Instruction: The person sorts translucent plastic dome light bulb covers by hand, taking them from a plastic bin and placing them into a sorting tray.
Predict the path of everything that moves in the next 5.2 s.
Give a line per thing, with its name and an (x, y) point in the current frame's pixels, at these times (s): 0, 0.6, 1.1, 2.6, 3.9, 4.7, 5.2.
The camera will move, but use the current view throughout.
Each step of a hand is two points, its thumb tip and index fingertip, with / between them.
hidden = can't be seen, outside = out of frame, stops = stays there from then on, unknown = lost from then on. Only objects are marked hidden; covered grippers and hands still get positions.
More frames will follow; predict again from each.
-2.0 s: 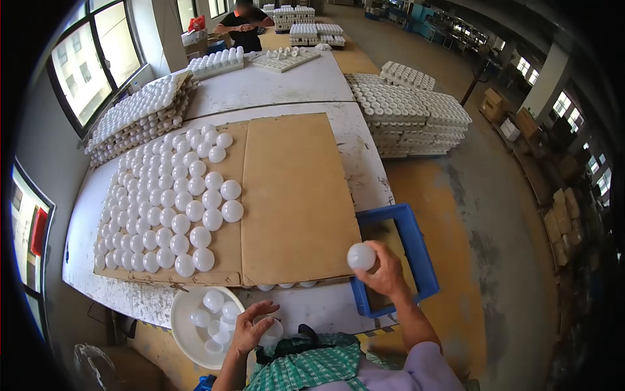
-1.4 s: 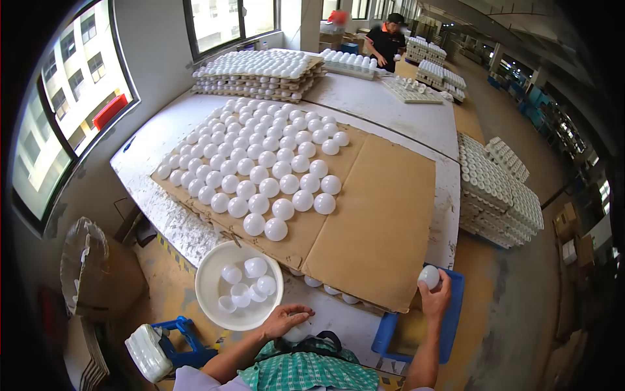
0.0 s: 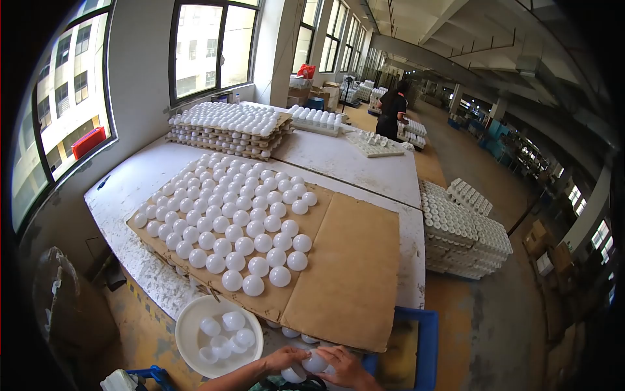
translucent dome bulb cover: (314, 362) (408, 330) (274, 301) stops
translucent dome bulb cover: (294, 372) (286, 370) (266, 365) (404, 322) (300, 220) stops
translucent dome bulb cover: hidden hidden hidden hidden hidden (227, 348) (324, 332)
left hand: (307, 352)/(311, 359) (295, 352)/(300, 356) (254, 342)/(265, 349) (238, 365)/(227, 340) (240, 352)/(230, 329) (226, 367)/(229, 354) (243, 371)/(247, 357)
right hand: (322, 371)/(322, 351) (398, 337)/(413, 327) (275, 313)/(276, 292) (396, 329)/(412, 317) (300, 222)/(307, 211) (241, 358)/(219, 333) (320, 350)/(331, 319)

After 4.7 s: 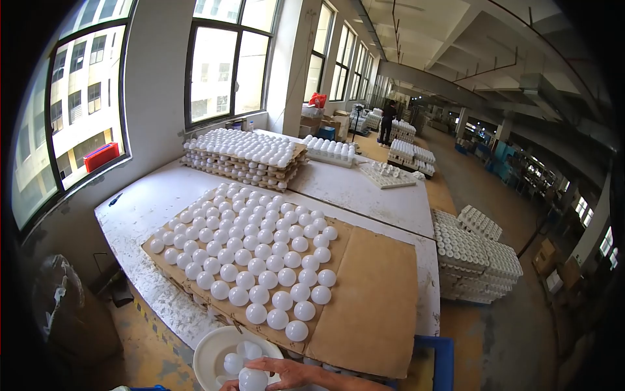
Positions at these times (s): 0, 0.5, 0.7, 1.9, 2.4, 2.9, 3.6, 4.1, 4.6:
translucent dome bulb cover: (253, 379) (355, 363) (424, 361) hidden (417, 388) (416, 387) (364, 250) (331, 221) (333, 223)
left hand: outside/(251, 383) outside/(270, 387) outside/(278, 385) (287, 364)/(321, 362) (286, 363)/(322, 367) unknown
right hand: (270, 389)/(248, 366) (351, 379)/(361, 350) (417, 364)/(432, 351) outside/(372, 375) (412, 389)/(421, 383) (411, 388)/(422, 381) (362, 253)/(371, 244) (338, 224)/(344, 218) (330, 361)/(324, 341)

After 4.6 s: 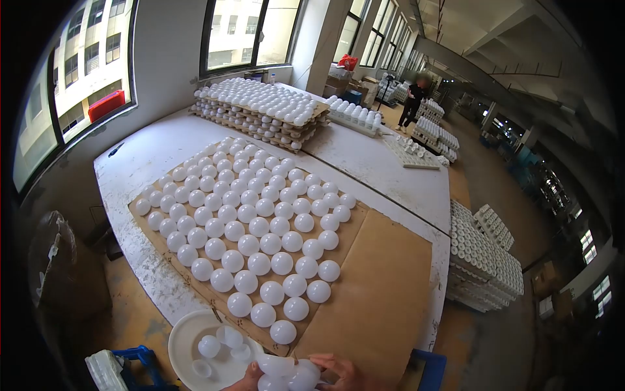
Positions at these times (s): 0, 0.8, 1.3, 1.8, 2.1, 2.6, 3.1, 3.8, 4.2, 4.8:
translucent dome bulb cover: (308, 370) outside (421, 335) (346, 236) stops
translucent dome bulb cover: hidden hidden (271, 383) (255, 376) (296, 376) outside outside (427, 354) (348, 259) (342, 253)
left hand: (244, 361)/(285, 362) outside (245, 382)/(282, 379) (230, 377)/(252, 372) (283, 373)/(295, 376) outside outside outside outside/(284, 383) (284, 373)/(300, 362)
right hand: (315, 385)/(312, 361) outside/(412, 386) (413, 343)/(429, 330) (347, 245)/(361, 235) (307, 384)/(296, 362) outside outside (418, 359)/(434, 348) (347, 266)/(359, 250) (357, 324)/(351, 298)

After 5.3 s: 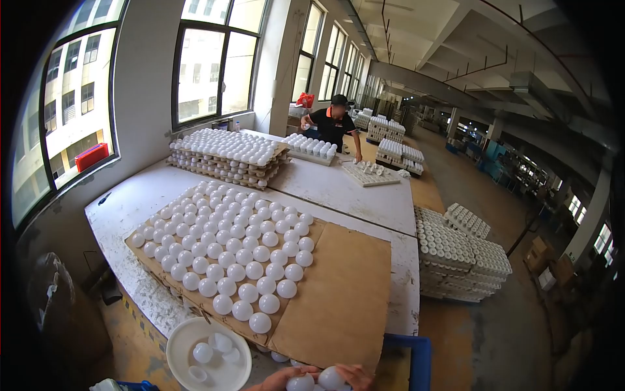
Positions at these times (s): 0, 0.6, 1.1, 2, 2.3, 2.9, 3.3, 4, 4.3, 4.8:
translucent dome bulb cover: (332, 378) outside (387, 390) (384, 377) (387, 328) (289, 319) stops
translucent dome bulb cover: (301, 383) (295, 379) (296, 376) (258, 377) (259, 381) (260, 377) (296, 379) outside (390, 337) (303, 294)
translucent dome bulb cover: hidden hidden hidden (203, 351) (203, 351) (203, 351) (203, 351) (208, 347) (211, 345) (216, 341)
left hand: (298, 371)/(312, 372) (301, 369)/(312, 366) (302, 361)/(311, 362) (259, 362)/(265, 363) (259, 366)/(265, 367) (257, 363)/(263, 363) (292, 364)/(302, 364) (219, 353)/(211, 334) (218, 352)/(215, 347) (212, 349)/(220, 354)
right hand: (334, 387)/(343, 369) outside/(389, 384) (387, 383)/(395, 376) (386, 379)/(389, 373) (398, 329)/(396, 317) (288, 362)/(286, 342) (292, 388)/(295, 367) outside/(387, 383) (380, 345)/(397, 333) (268, 336)/(267, 317)

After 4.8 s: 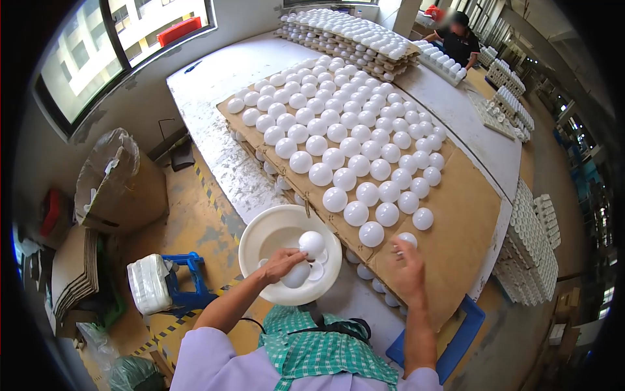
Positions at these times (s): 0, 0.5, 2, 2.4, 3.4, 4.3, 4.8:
translucent dome bulb cover: (311, 243) (367, 318) (424, 242) stops
translucent dome bulb cover: hidden hidden (375, 298) (450, 336) (387, 256) stops
translucent dome bulb cover: hidden hidden hidden hidden (353, 313) (388, 324) (433, 346)
bunch of translucent bulb covers: (296, 274) (330, 324) (345, 317) (356, 321) (341, 321) (364, 328) (362, 317)
left hand: (306, 254)/(311, 260) (350, 321)/(346, 325) (368, 301)/(366, 311) (375, 311)/(379, 314) (355, 296)/(363, 293) (378, 322)/(382, 319) (369, 313)/(374, 307)
right hand: (386, 260)/(395, 237) (370, 336)/(379, 306) (375, 315)/(386, 288) (440, 338)/(459, 332) (353, 324)/(356, 299) (381, 336)/(402, 315) (428, 349)/(439, 342)

